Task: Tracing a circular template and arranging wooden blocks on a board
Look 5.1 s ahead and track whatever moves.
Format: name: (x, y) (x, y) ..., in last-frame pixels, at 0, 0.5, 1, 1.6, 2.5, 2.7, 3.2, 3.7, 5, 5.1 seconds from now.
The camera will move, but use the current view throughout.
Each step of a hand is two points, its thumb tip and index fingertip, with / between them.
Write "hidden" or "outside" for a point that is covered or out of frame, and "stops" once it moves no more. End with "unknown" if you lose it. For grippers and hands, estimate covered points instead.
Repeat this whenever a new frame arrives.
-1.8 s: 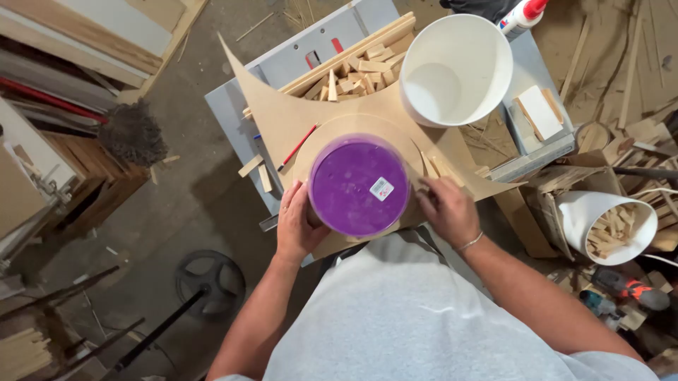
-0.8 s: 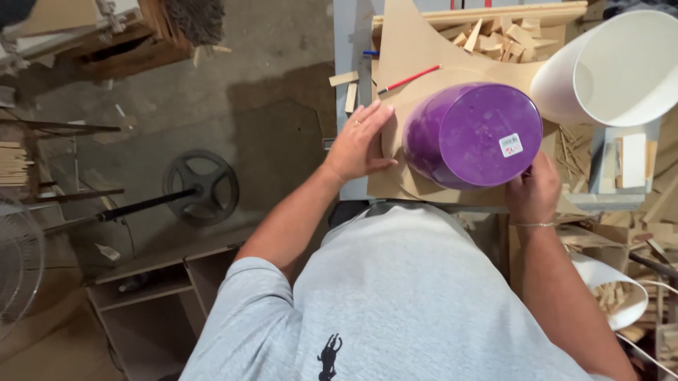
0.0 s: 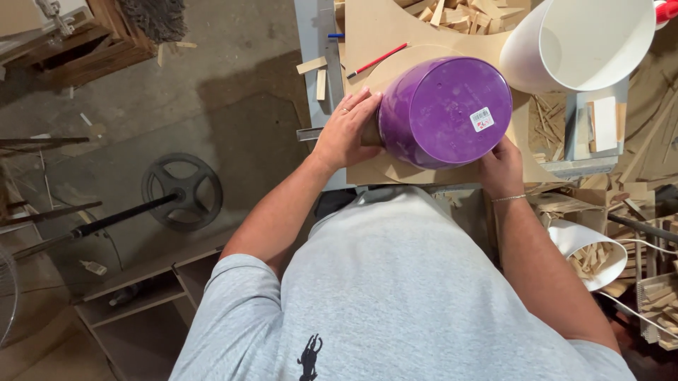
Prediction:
red pencil: (378, 60) (378, 60) (378, 60) (378, 60) (378, 60) (378, 60) (382, 53) (387, 54) (368, 71) (368, 71)
small wooden block: (493, 136) (493, 136) (493, 136) (493, 136) (493, 136) (493, 136) (493, 136) (493, 136) (503, 139) (481, 172)
left hand: (379, 154)/(381, 96) (380, 153)/(381, 94) (393, 152)/(378, 88) (448, 119)/(446, 74) (436, 120)/(443, 76) (397, 68)/(396, 48) (372, 75)/(361, 74) (364, 71)/(371, 70) (344, 115)/(340, 116) (338, 133)/(335, 135)
right hand: (477, 140)/(476, 138) (476, 141)/(476, 139) (538, 140)/(538, 129) (474, 157)/(483, 133) (485, 161)/(486, 132) (488, 164)/(490, 137) (490, 187)/(496, 163) (458, 202)/(459, 181) (495, 150)/(500, 146) (484, 175)/(479, 175)

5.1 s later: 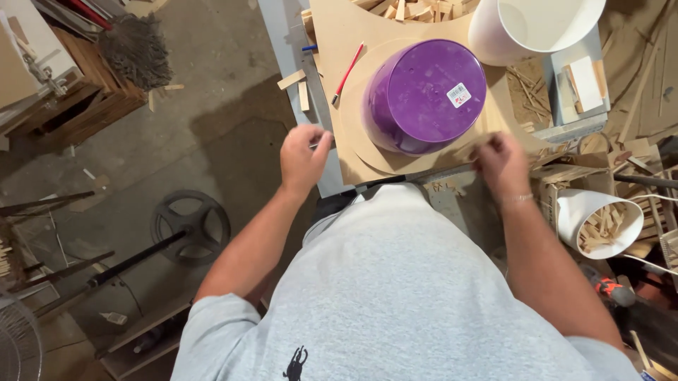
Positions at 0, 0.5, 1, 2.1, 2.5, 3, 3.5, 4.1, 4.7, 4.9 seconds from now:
small wooden block: (476, 149) (389, 166) (381, 178) (380, 163) stops
small wooden block: (492, 117) (492, 117) (492, 117) (492, 117) (492, 117) (488, 116) (483, 117) (413, 173) (399, 173) (399, 173)
left hand: (328, 135)/(326, 137) (384, 173)/(377, 171) (380, 181)/(382, 178) (367, 158)/(361, 158) (375, 175)/(382, 164) (375, 173)/(382, 163) (376, 175)/(383, 164) (377, 177)/(379, 174) (385, 180)/(391, 166) (386, 181)/(391, 166)
right hand: (479, 150)/(474, 152) (404, 177)/(394, 166) (388, 184)/(388, 174) (389, 178)/(397, 167) (394, 183)/(402, 170) (475, 119)/(496, 107) (474, 115)/(493, 112) (415, 180)/(426, 174) (404, 178)/(410, 168) (405, 178)/(410, 171)

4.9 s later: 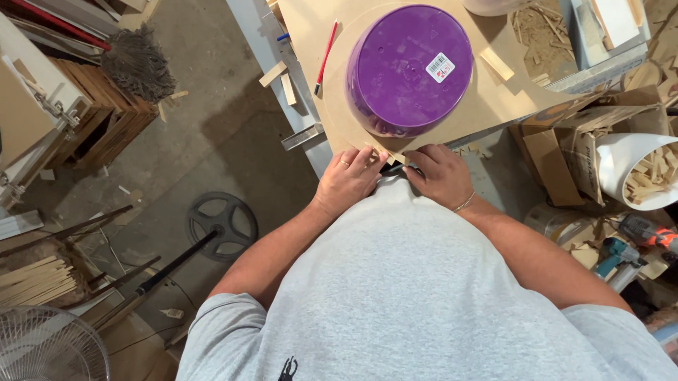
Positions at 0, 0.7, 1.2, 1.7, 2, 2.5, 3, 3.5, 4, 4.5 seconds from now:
left hand: (382, 172)/(385, 156) (381, 170)/(385, 156) (377, 170)/(384, 157) (388, 167)/(387, 156) (378, 163)/(385, 155) (379, 157)/(381, 158) (385, 164)/(378, 162) (383, 166)/(385, 156) stops

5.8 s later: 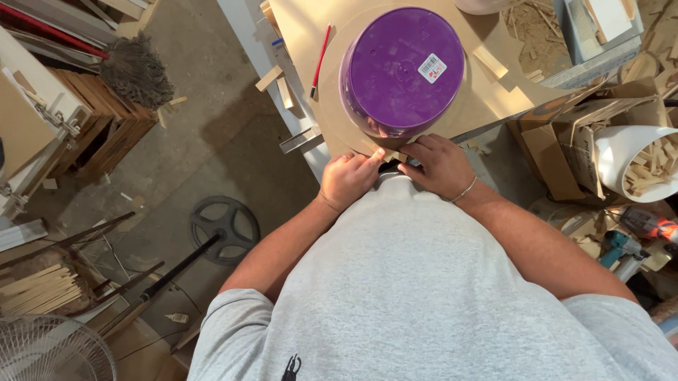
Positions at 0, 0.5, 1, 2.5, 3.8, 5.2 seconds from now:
small wooden block: (490, 62) (490, 62) (490, 62) (416, 149) (412, 153) (409, 152)
right hand: (400, 162)/(402, 150) (400, 162)/(401, 150) (400, 162)/(401, 150) (427, 151)/(427, 146) (414, 161)/(412, 143) (417, 159)/(420, 147)

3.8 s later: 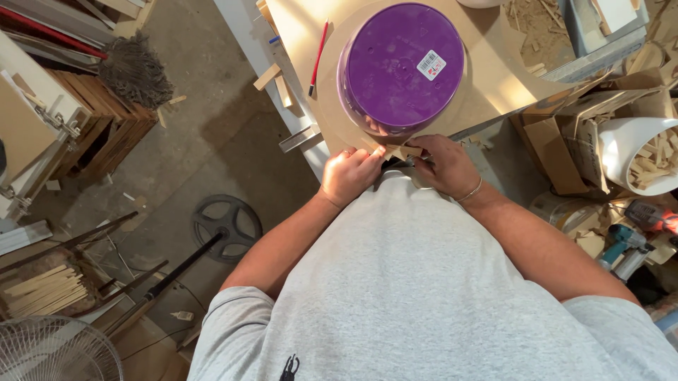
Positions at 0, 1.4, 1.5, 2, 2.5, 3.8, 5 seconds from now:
small wooden block: (372, 145) (372, 144) (372, 144) (372, 144) (373, 144) (368, 145) (292, 38)
small wooden block: (397, 153) (397, 153) (397, 153) (397, 153) (397, 153) (395, 156) (309, 18)
small wooden block: (411, 150) (408, 149) (408, 149) (408, 148) (409, 148) (455, 125) hidden
left hand: (378, 164)/(375, 165) (376, 160)/(374, 163) (377, 161)/(376, 163) (378, 161)/(378, 163) (378, 161)/(377, 160) (380, 163)/(375, 158) (310, 33)/(290, 32)
right hand: (414, 158)/(411, 140) (416, 156)/(419, 144) (417, 156)/(418, 144) (417, 154)/(418, 143) (419, 154)/(419, 141) (471, 134)/(474, 120) (452, 94)/(458, 69)

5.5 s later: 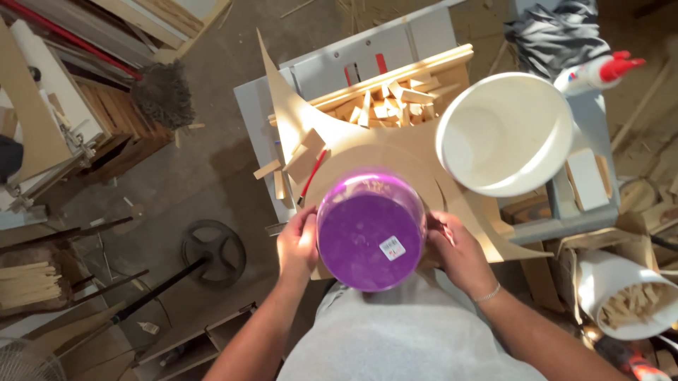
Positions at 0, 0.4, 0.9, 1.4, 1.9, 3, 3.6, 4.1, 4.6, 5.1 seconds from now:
red pencil: (312, 176) (312, 176) (312, 176) (312, 176) (312, 176) (312, 176) (312, 178) (311, 177) (277, 205) (273, 235)
small wooden block: hidden hidden hidden hidden (463, 242) (413, 280) (379, 283) (385, 291) (388, 296) (395, 279)
left hand: (314, 218)/(316, 208) (313, 222)/(320, 210) (315, 223)/(320, 211) (315, 221)/(318, 211) (294, 214)/(286, 205) (287, 220)/(281, 212) (302, 206)/(293, 201) (297, 205)/(292, 202) (265, 235)/(262, 233) (262, 270)/(257, 267)
right hand: (422, 227)/(427, 211) (429, 236)/(426, 220) (426, 235)/(431, 218) (427, 233)/(424, 227) (479, 239)/(486, 228) (404, 287)/(406, 280) (384, 293)/(386, 281) (396, 298)/(394, 287) (400, 305)/(403, 296) (402, 275)/(404, 275)

